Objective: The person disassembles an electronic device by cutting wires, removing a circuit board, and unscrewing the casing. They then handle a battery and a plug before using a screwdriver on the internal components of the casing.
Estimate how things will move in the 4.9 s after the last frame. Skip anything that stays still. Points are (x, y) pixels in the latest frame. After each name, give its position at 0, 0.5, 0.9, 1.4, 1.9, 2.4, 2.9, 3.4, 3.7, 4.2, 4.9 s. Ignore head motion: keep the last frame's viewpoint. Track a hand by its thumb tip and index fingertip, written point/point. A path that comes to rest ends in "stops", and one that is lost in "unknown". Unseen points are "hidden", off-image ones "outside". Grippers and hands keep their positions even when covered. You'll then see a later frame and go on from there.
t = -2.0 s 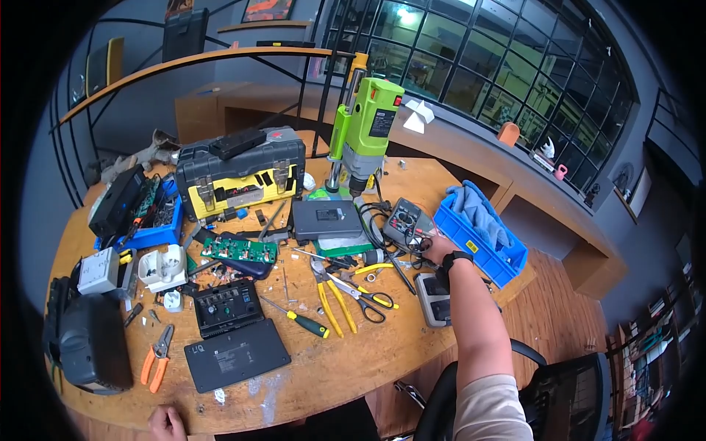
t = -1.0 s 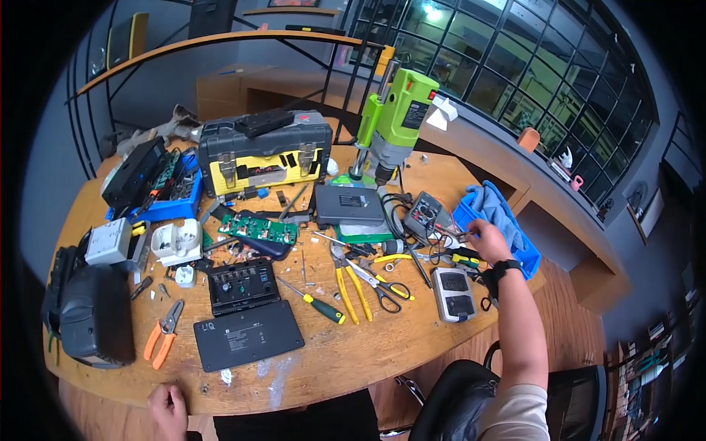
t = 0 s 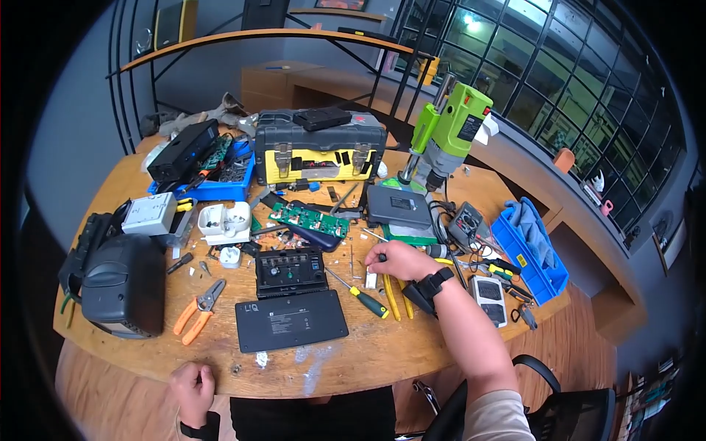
9V battery: (371, 280) (373, 275) (373, 275) (373, 273) (380, 259) (389, 263) (391, 259) stops
small dark-handled screwdriver: (381, 258) (434, 236) (409, 256) (386, 276) (401, 266) (419, 270) (420, 268) stops
right hand: (370, 272)/(368, 265) (414, 227)/(410, 217) (397, 250)/(397, 247) (370, 284)/(387, 275) (386, 270)/(390, 257) (393, 276)/(394, 253) (395, 272)/(398, 250) (396, 270)/(399, 248) stops

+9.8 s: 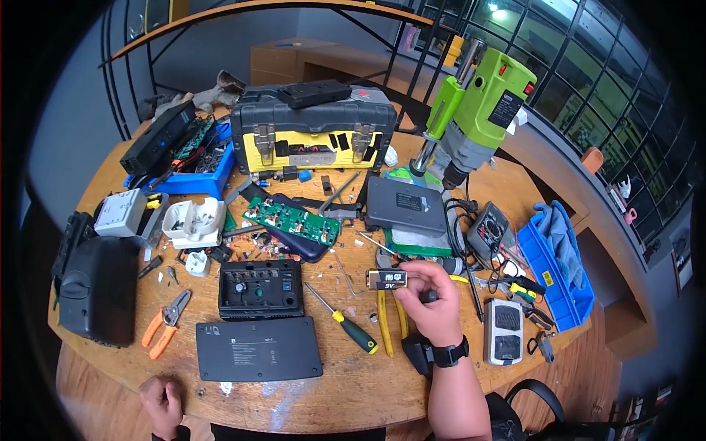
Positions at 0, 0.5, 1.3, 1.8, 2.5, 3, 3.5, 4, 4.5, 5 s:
9V battery: (387, 279) (387, 279) (387, 279) (388, 279) (386, 277) (389, 276) (402, 273) (300, 293) (268, 289) (267, 291)
small dark-handled screwdriver: (428, 297) (428, 296) (428, 295) (428, 295) (427, 295) (428, 296) (437, 293) (343, 302) (294, 294) (294, 301)
left hand: (168, 382)/(167, 393) (168, 382)/(169, 392) (168, 382)/(168, 392) (169, 382)/(168, 393) (168, 382)/(168, 393) (170, 384)/(170, 393) (172, 384)/(170, 394) (172, 382)/(170, 381) (227, 312)/(224, 264) (233, 315)/(241, 260)

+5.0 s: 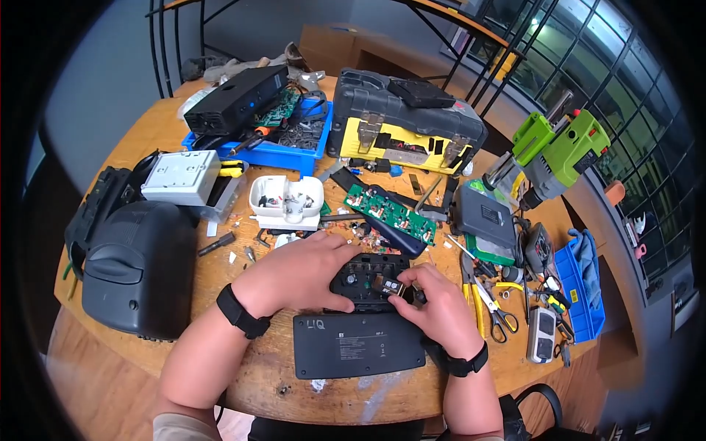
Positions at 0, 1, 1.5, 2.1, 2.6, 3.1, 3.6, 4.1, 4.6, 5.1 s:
small dark-handled screwdriver: (418, 297) (433, 293) stops
small black plug component with round metal part: (351, 279) hidden hidden (360, 282) (358, 281) (365, 230) hidden hidden hidden hidden
left hand: (347, 309)/(355, 250) (351, 287)/(367, 274) (355, 290)/(368, 278) (355, 290)/(367, 280) (355, 289)/(361, 278) (352, 249)/(348, 236) (339, 240)/(336, 237) (333, 247)/(330, 243) (331, 253)/(329, 249) (344, 263)/(348, 250)

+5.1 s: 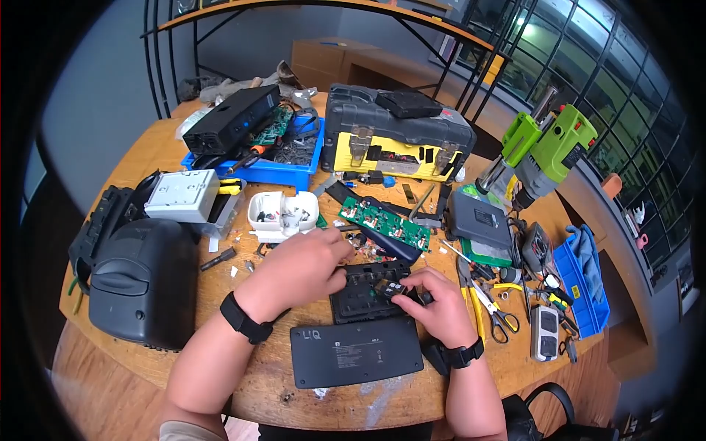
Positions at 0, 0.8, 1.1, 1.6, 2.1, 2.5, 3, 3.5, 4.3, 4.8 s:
9V battery: (389, 289) (388, 289) (388, 290) (388, 289) (388, 289) (389, 290) (391, 288) (384, 297) (369, 306) (374, 303)
small dark-handled screwdriver: (425, 298) (424, 298) (423, 299) (422, 298) (422, 298) (423, 298) (425, 298) (421, 304) (396, 317) (401, 319)
left hand: (339, 272)/(343, 259) (354, 285)/(347, 266) (353, 283)/(347, 266) (353, 284)/(349, 265) (322, 276)/(332, 263) (323, 306)/(344, 263) (333, 312)/(343, 273) (339, 315)/(345, 278) (339, 317)/(346, 281) unknown
right hand: (396, 301)/(408, 286) (394, 301)/(406, 287) (393, 302)/(406, 288) (393, 302)/(406, 289) (392, 302)/(405, 287) (393, 301)/(405, 287) (395, 299)/(409, 285) (391, 310)/(402, 293) (370, 321)/(381, 305) (377, 325)/(386, 309)

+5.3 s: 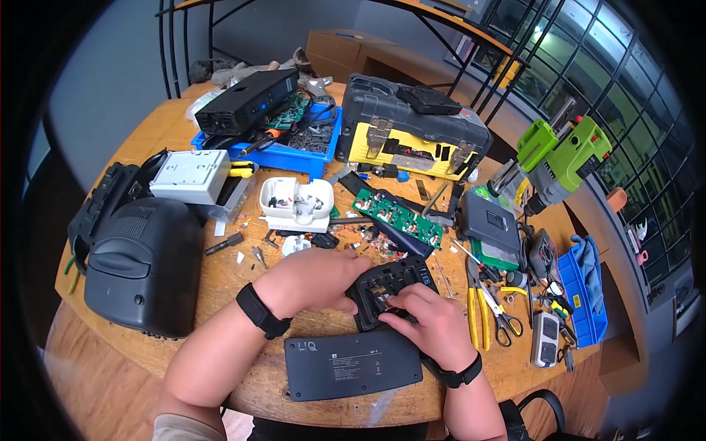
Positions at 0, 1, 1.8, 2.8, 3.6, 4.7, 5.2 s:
9V battery: (383, 298) (387, 299) (385, 300) (387, 298) (386, 303) (416, 282) (455, 266)
small dark-handled screwdriver: (407, 316) (417, 313) (412, 319) (415, 314) (412, 317) (444, 303) (474, 290)
open black plastic casing: (389, 292) (390, 293) (392, 293) (390, 292) (394, 292) (391, 294) (410, 297)
flat dark gray cover panel with label: (353, 365) (353, 365) (353, 365) (353, 365) (353, 365) (353, 365) (373, 363)
left hand: (349, 313)/(358, 275) (352, 314)/(361, 274) (352, 313)/(360, 275) (353, 314)/(360, 276) (363, 314)/(383, 270) (369, 318)/(384, 270) (355, 408)/(375, 339)
right hand: (384, 318)/(395, 305) (398, 314)/(403, 305) (392, 321)/(391, 301) (394, 314)/(396, 300) (390, 318)/(394, 298) (419, 298)/(424, 279) (451, 276)/(462, 259)

